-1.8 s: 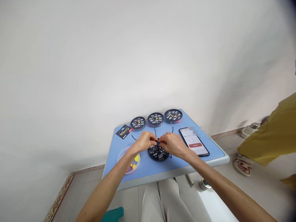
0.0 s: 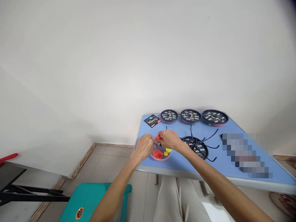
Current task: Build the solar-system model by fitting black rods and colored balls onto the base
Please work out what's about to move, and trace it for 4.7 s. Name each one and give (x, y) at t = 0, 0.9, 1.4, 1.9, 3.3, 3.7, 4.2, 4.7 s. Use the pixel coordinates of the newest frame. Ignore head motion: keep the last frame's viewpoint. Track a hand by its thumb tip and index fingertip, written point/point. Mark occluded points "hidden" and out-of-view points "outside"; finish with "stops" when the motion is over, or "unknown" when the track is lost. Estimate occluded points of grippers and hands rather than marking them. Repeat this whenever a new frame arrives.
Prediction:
short black connector rod: hidden hidden hidden (173, 151) (188, 160) (190, 159) (194, 163) (198, 162)
thin black pin rod: hidden (168, 135) (175, 140) (185, 148) (205, 163) (214, 164) (223, 158) (212, 160)
red dome half-sphere: (158, 138) hidden hidden hidden (157, 145) stops
left hand: (150, 143)/(152, 146) (161, 143)/(161, 143) (162, 143)/(163, 145) (173, 154)/(174, 151) (187, 164)/(184, 158) (191, 161)/(188, 157) (194, 164)/(192, 160) (199, 165)/(196, 160)
right hand: (160, 139)/(161, 139) (171, 133)/(169, 135) (176, 138)/(173, 138) (189, 145)/(183, 145) (212, 159)/(209, 158) (220, 163)/(211, 161) (224, 160)/(211, 158) (220, 160)/(210, 161)

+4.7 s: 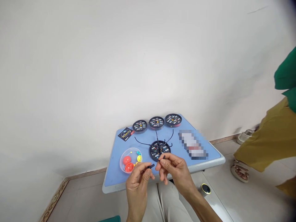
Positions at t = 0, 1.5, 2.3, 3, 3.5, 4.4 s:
short black connector rod: (151, 166) (155, 168) (157, 144) (157, 143) (158, 146) hidden
left hand: (151, 168)/(151, 165) (154, 170)/(155, 166) (152, 144)/(153, 141) (158, 142)/(157, 147) (158, 145)/(157, 147) (119, 164)/(122, 163)
right hand: (161, 159)/(159, 161) (161, 162)/(162, 173) (157, 140)/(156, 142) (157, 139)/(153, 142) (158, 141)/(154, 143) (142, 154)/(140, 157)

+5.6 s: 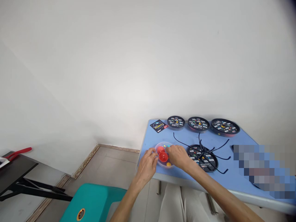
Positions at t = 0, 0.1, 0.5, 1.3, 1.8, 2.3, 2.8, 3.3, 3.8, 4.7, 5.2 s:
yellow ringed planet ball: hidden hidden hidden hidden hidden hidden (171, 148) (199, 163) (224, 196) (235, 167) (231, 166)
left hand: (156, 156)/(161, 156) (156, 156)/(161, 156) (157, 151)/(161, 152) (157, 150)/(161, 150) (158, 150)/(162, 149) (159, 150)/(163, 144) (158, 149)/(162, 150) (168, 152)/(172, 146) (223, 193)/(222, 189) (225, 169)/(232, 174) (224, 169)/(231, 178)
right hand: (172, 153)/(169, 153) (171, 151)/(169, 151) (172, 150)/(168, 151) (171, 150)/(169, 151) (169, 150)/(168, 151) (170, 150)/(168, 151) (174, 143)/(168, 145) (206, 162)/(194, 159) (225, 202)/(217, 186) (242, 170)/(229, 162) (235, 168)/(226, 165)

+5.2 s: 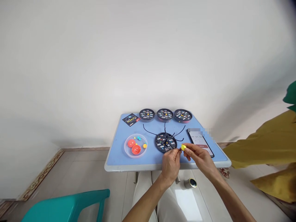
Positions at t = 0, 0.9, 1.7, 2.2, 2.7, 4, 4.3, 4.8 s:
yellow ringed planet ball: (184, 147) (180, 149) (163, 149) stops
orange-yellow planet ball: (145, 146) (145, 146) (145, 146) (146, 142) (147, 137) (182, 137) (179, 138) (179, 139)
left hand: (179, 151)/(184, 156) (179, 151)/(183, 157) (175, 152)/(179, 152) (175, 156)/(174, 149) unknown
right hand: (185, 148)/(181, 147) (182, 149)/(176, 150) (153, 144)/(152, 147) (142, 145)/(140, 148) (148, 137)/(142, 136) (183, 138)/(178, 136) (180, 138)/(176, 137) (178, 140)/(175, 139)

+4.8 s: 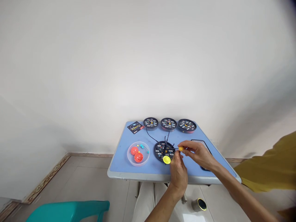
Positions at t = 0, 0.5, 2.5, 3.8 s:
tiny orange planet ball: (138, 146) (138, 146) (139, 141) (189, 141)
left hand: (181, 158)/(182, 150) (180, 156)/(184, 158) (177, 161)/(176, 151) (186, 147)/(190, 148)
right hand: (180, 149)/(177, 149) (183, 150)/(182, 158) (143, 143)/(140, 143) (189, 140)/(188, 141)

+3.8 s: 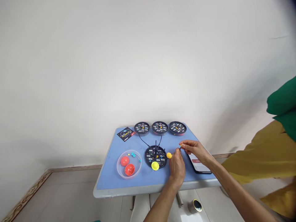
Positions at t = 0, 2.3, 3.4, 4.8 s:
small blue planet ball: (132, 154) (131, 146) (163, 135) hidden
right hand: (181, 144)/(179, 145) (135, 147)/(133, 150) (161, 136)/(162, 136) unknown

